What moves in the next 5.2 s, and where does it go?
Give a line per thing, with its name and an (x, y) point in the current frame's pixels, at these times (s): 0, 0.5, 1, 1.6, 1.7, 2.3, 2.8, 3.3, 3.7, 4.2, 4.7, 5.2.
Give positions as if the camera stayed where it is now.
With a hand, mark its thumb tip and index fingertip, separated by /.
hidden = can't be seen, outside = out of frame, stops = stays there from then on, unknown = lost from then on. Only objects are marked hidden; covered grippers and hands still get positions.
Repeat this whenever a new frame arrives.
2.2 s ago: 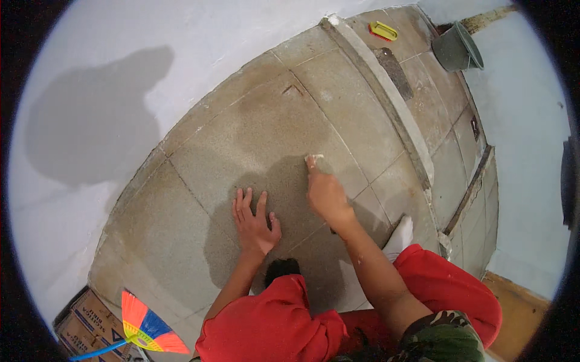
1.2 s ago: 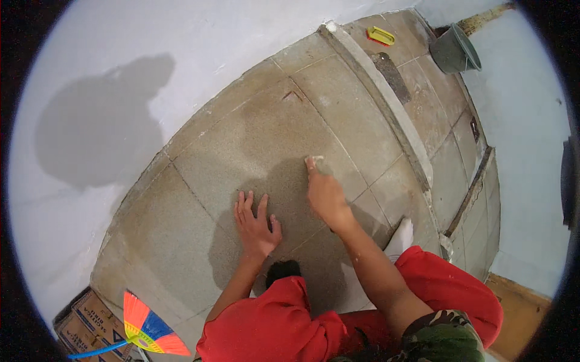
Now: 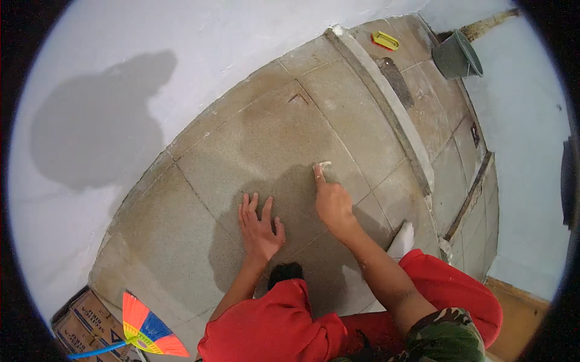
metal putty knife with dark handle: (324, 173) (330, 176) (329, 174) (350, 153) (385, 156) (370, 178) (356, 168) (354, 166) (361, 124) (362, 110) (360, 111) (358, 105)
left hand: (275, 217)/(269, 196) (274, 217)/(269, 197) (274, 217)/(269, 196) (273, 216)/(265, 195) (274, 215)/(267, 194) (269, 226)/(271, 188) (291, 239)/(295, 200) stops
right hand: (325, 188)/(320, 164) (328, 191)/(326, 165) (328, 189)/(324, 164) (356, 163)/(349, 155) (394, 168)/(386, 161) (375, 194)/(369, 175) (361, 189)/(357, 163) (356, 177)/(349, 161) (360, 132)/(358, 123) (364, 117)/(358, 110) (359, 116)/(355, 108) (359, 110)/(363, 100)

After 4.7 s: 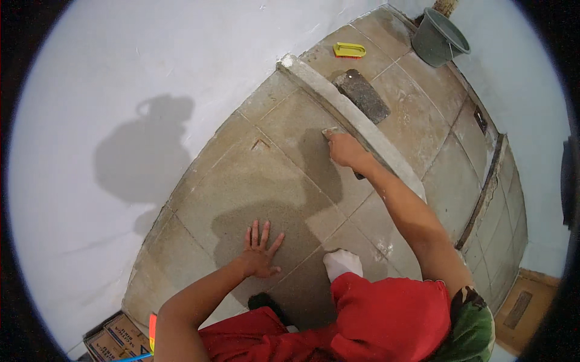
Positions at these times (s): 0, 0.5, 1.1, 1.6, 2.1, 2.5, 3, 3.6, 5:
metal putty knife with dark handle: (333, 136) (328, 131) (324, 127) (323, 127) (325, 125) (312, 116) (319, 147) (312, 220) (333, 199)
right hand: (331, 142)/(328, 133) (328, 137)/(334, 123) (324, 132)/(331, 124) (324, 130)/(330, 121) (325, 129)/(332, 121) (312, 119)/(320, 108) (321, 156)/(326, 141) (320, 228)/(313, 204) (340, 209)/(329, 194)

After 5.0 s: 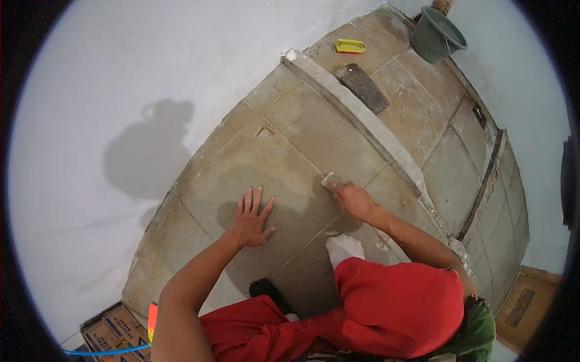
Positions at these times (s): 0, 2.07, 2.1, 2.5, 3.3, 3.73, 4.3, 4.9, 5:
metal putty knife with dark handle: (334, 185) (279, 113) (278, 113) (272, 138) (290, 214) (291, 205) (308, 163) (296, 82) (294, 79)
left hand: (273, 225)/(272, 195) (272, 244)/(278, 200) (272, 244)/(278, 200) (271, 242)/(276, 198) (277, 203)/(277, 218) (273, 190)/(280, 200) (262, 204)/(251, 184) (269, 229)/(257, 190) (270, 230)/(256, 192)
right hand: (342, 195)/(330, 180) (279, 117)/(275, 108) (279, 118)/(275, 109) (280, 149)/(280, 146) (298, 227)/(290, 202) (307, 222)/(294, 203) (328, 179)/(321, 164) (307, 96)/(307, 89) (306, 91)/(306, 84)

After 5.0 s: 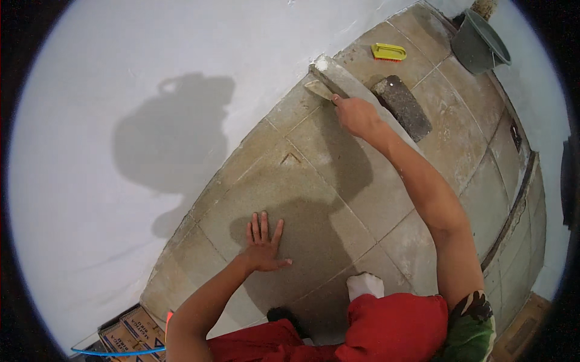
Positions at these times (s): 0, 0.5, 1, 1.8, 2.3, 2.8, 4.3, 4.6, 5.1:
metal putty knife with dark handle: (324, 92) (320, 87) (330, 87) (331, 72) (331, 71) (338, 71) (388, 111) (385, 107) (384, 107)
right hand: (339, 108)/(339, 98) (337, 99)/(330, 86) (352, 106)/(347, 99) (340, 87)/(342, 89) (342, 80)/(342, 80) (352, 86)/(345, 78) (390, 131)/(391, 131) (388, 124)/(391, 127) (388, 126)/(390, 128)

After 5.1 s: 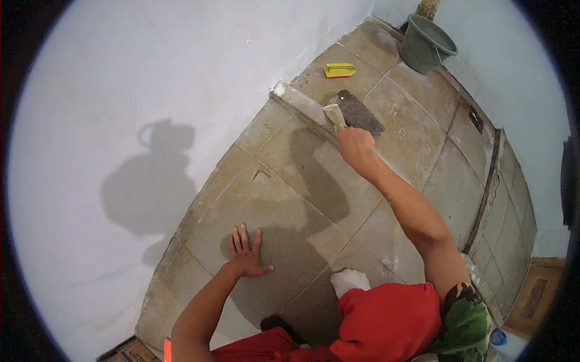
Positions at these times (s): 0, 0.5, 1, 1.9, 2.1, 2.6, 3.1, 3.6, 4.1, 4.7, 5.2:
metal putty knife with dark handle: (336, 118) (336, 117) (343, 119) (301, 117) (301, 112) (300, 111) (302, 109) (311, 106) (307, 106) (309, 107) (331, 136)
right hand: (342, 134)/(345, 136) (341, 132)/(344, 134) (347, 134)/(348, 133) (310, 132)/(308, 125) (310, 124)/(309, 119) (309, 124)/(314, 125) (315, 121)/(316, 121) (315, 119)/(322, 121) (310, 122)/(316, 123) (314, 122)/(318, 118) (340, 159)/(340, 154)

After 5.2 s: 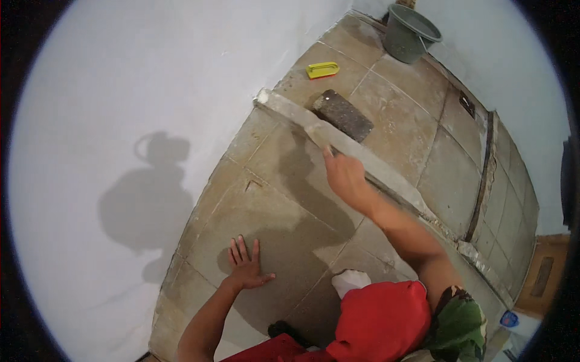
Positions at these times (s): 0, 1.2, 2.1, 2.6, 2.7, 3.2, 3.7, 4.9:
metal putty knife with dark handle: (320, 138) (351, 142) (352, 149) (348, 144) (347, 152) (346, 152) (347, 154) (355, 153)
left hand: (275, 275)/(254, 239) (304, 260)/(297, 220) unknown
right hand: (331, 161)/(330, 156) (360, 166)/(360, 162) (363, 170)/(359, 156) (361, 167)/(357, 157) (360, 169)/(357, 159) (362, 171)/(358, 163) (359, 176)/(356, 165) (362, 170)/(360, 171)

